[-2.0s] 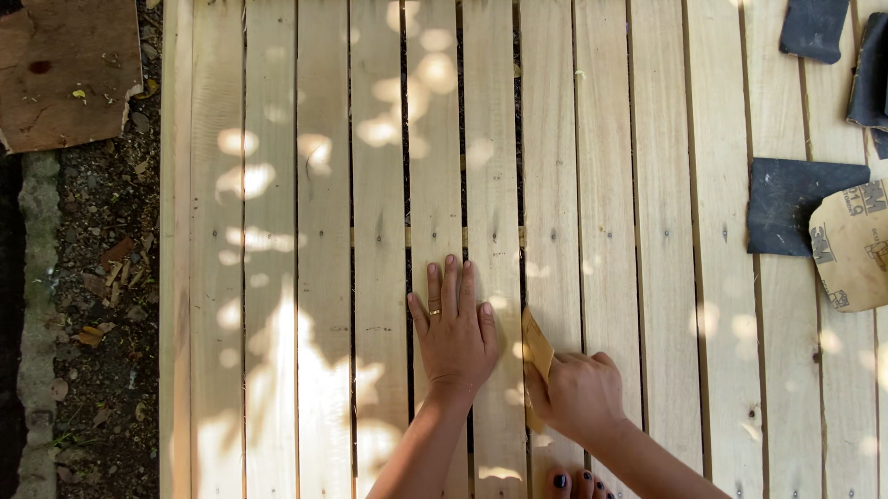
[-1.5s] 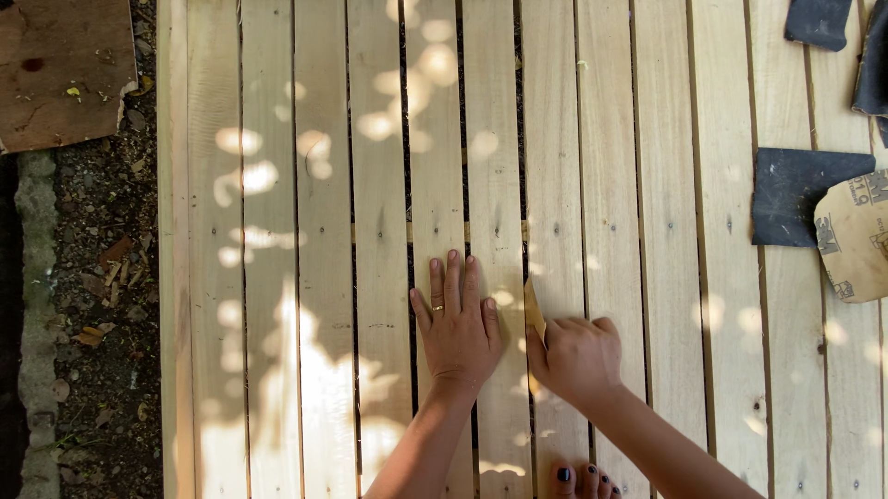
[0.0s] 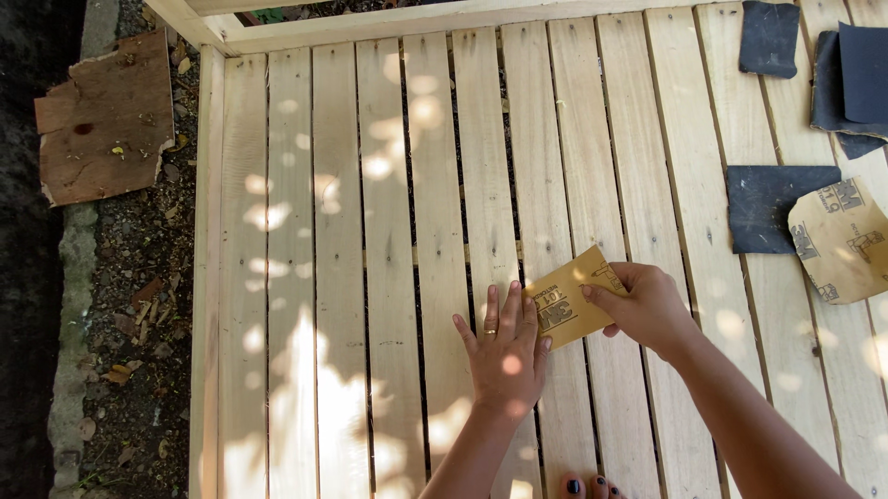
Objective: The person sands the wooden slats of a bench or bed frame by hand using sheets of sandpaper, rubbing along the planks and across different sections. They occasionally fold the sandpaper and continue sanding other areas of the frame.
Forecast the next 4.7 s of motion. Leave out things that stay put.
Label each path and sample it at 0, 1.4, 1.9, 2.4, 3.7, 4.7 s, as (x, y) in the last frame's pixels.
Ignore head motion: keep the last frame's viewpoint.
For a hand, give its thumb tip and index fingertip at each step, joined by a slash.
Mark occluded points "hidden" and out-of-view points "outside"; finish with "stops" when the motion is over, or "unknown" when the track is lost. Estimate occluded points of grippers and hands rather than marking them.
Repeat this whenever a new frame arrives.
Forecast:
sandpaper sheet with tan back and black grit: (573, 297) (553, 304) (556, 290) (567, 317) (572, 373) (571, 367)
left hand: (542, 341)/(525, 303) (576, 330)/(559, 284) (556, 317)/(538, 274) (548, 347)/(537, 296) (559, 375)/(545, 329) (557, 398)/(541, 349)
right hand: (577, 288)/(581, 289) (577, 295)/(598, 320) (560, 284)/(582, 305) (593, 274)/(600, 292) (602, 269)/(605, 289) (581, 263)/(583, 280)

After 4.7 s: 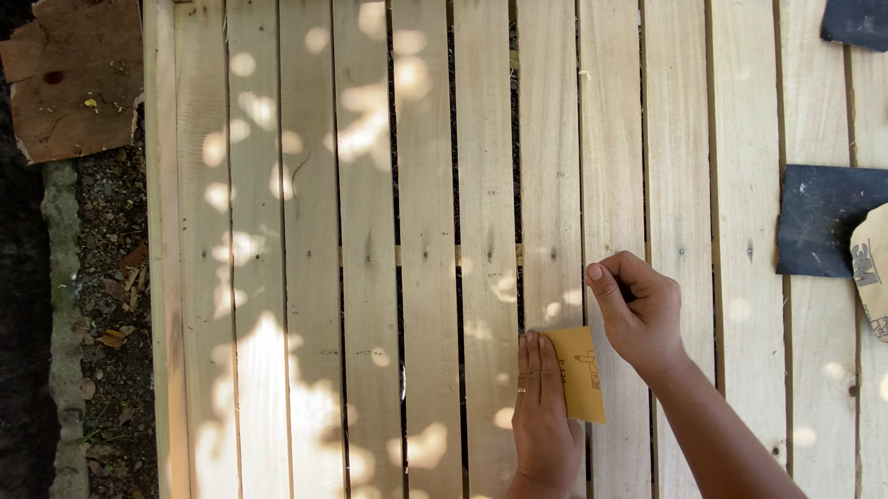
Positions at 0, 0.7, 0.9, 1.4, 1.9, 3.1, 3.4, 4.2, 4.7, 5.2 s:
sandpaper sheet with tan back and black grit: (572, 373) (570, 382) (569, 386) (571, 401) (573, 363) (578, 374) (582, 360) (596, 251) (542, 268) (531, 310)
left hand: (554, 404)/(540, 352) (552, 405)/(540, 349) (549, 402)/(540, 350) (550, 393)/(542, 344) (547, 378)/(544, 319) (556, 376)/(558, 327) (570, 375)/(569, 332) (574, 261)/(565, 233) (476, 264)/(481, 233) (476, 271)/(479, 236)
right hand: (594, 266)/(595, 284) (587, 267)/(589, 282) (581, 269)/(569, 250) (630, 262)/(615, 246) (621, 267)/(610, 251) (622, 269)/(610, 255) (651, 270)/(636, 255) (577, 290)/(570, 273) (554, 274)/(569, 298) (530, 324)/(533, 324)

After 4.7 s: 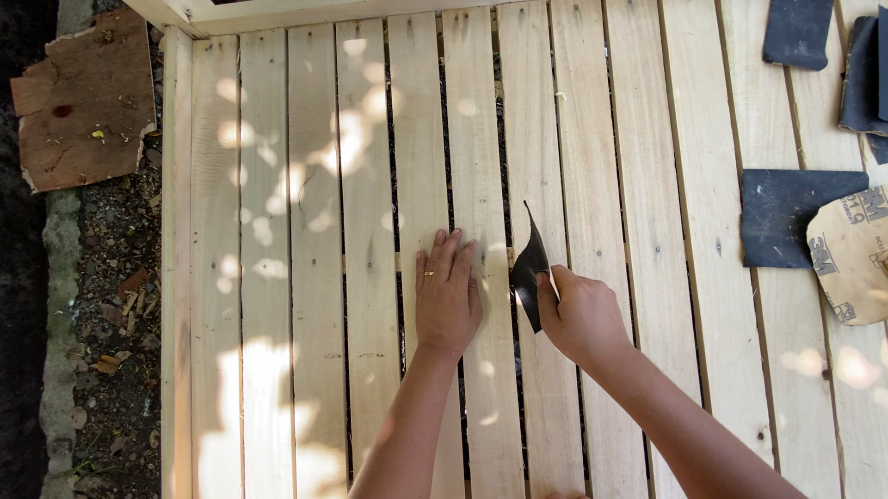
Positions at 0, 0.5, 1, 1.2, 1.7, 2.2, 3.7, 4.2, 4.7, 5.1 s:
sandpaper sheet with tan back and black grit: (530, 273) (522, 313) (566, 196) (582, 213) (541, 223) (556, 266) (547, 273) (534, 235) (535, 221) (539, 246)
left hand: (469, 273)/(472, 243) (468, 279)/(471, 246) (472, 283)/(474, 247) (472, 280)/(472, 246) (471, 274)/(472, 243) (475, 257)/(474, 227) (506, 257)/(479, 215) stops
right hand: (541, 278)/(557, 300) (521, 326)/(524, 327) (590, 215)/(589, 168) (565, 239)/(530, 193) (525, 255)/(522, 199) (543, 236)/(567, 218) (525, 265)/(553, 269) (511, 255)/(536, 256) (513, 247)/(533, 258) (522, 241)/(531, 241)

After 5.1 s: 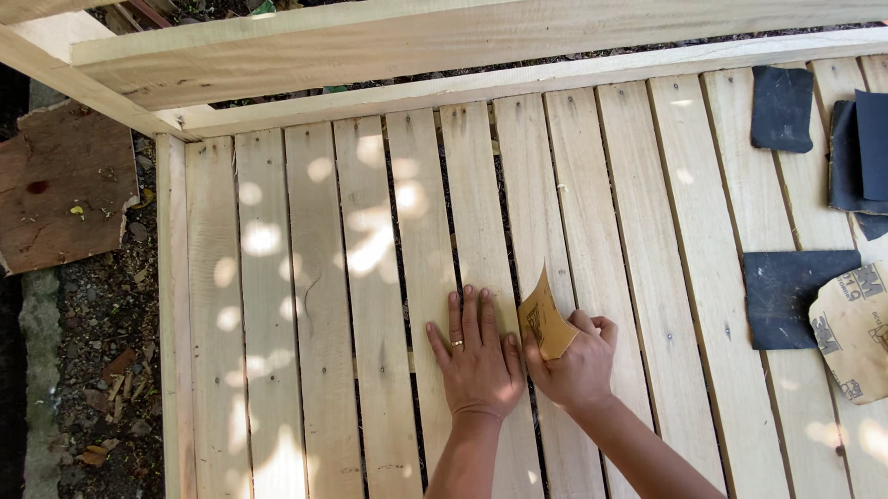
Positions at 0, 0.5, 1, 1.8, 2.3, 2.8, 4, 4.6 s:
sandpaper sheet with tan back and black grit: (545, 320) (528, 270) (530, 296) (518, 270) (523, 269) (511, 274) (513, 272) (512, 253)
right hand: (529, 317)/(537, 315) (525, 299)/(533, 316) (525, 301)/(529, 309) (524, 300)/(532, 312) (525, 296)/(533, 306) (524, 307)/(533, 314) (526, 313)/(533, 314) (528, 303)/(534, 306)

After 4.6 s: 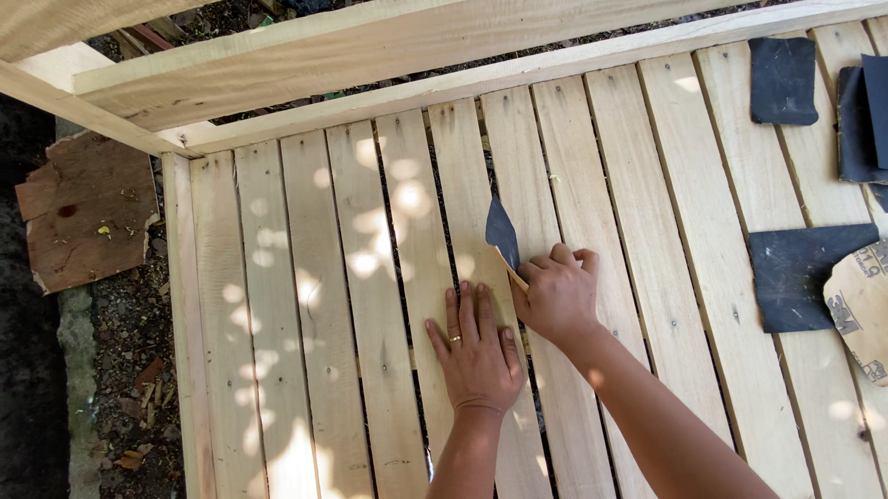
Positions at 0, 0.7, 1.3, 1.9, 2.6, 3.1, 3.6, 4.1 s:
sandpaper sheet with tan back and black grit: (504, 244) (580, 215) (537, 238) (533, 245) (541, 260) (503, 223) (482, 214) (468, 150)
right hand: (522, 293)/(529, 296) (552, 247)/(557, 248) (535, 269)/(553, 284) (532, 274)/(554, 293) (539, 297)/(561, 311) (516, 265)/(523, 242) (507, 253)/(515, 247) (504, 196)/(508, 193)

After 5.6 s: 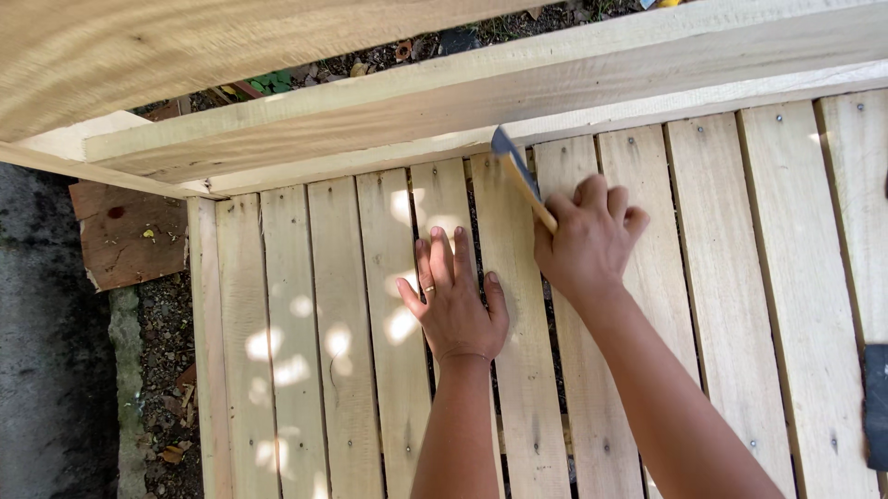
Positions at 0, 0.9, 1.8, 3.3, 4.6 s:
sandpaper sheet with tan back and black grit: (522, 177) (516, 209) (512, 192) (534, 312) (637, 186)
left hand: (488, 277)/(456, 233) (494, 279)/(464, 233) (497, 278)/(466, 233) (517, 296)/(468, 233) (404, 386)/(379, 345)
right hand: (546, 225)/(549, 225) (566, 237)/(563, 215) (563, 244)/(563, 226) (584, 349)/(579, 318) (650, 212)/(648, 213)

